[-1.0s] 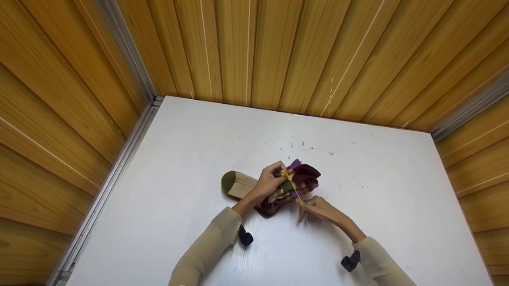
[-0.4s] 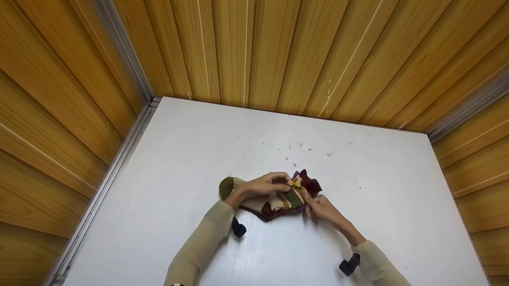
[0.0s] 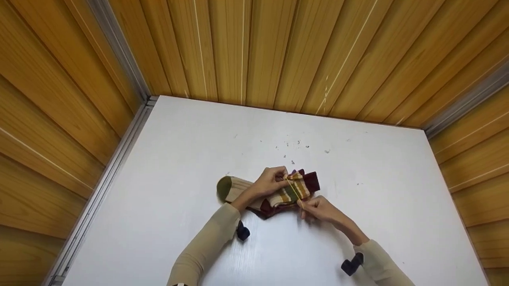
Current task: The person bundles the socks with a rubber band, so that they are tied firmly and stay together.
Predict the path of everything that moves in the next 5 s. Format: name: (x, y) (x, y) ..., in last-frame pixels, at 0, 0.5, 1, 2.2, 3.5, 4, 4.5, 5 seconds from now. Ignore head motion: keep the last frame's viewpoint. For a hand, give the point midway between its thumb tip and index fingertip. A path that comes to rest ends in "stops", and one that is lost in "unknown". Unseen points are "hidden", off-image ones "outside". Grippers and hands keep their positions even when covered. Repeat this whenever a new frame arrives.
thin yellow rubber band: (294, 191) (295, 189) (290, 183) (288, 182) (289, 176) (288, 180) stops
left hand: (292, 184) (290, 189) (284, 179) (288, 178) (284, 173) (288, 177) (282, 178) (231, 190)
right hand: (304, 213) (302, 202) (305, 200) (300, 197) (304, 183) (298, 198) (304, 174) (303, 175)

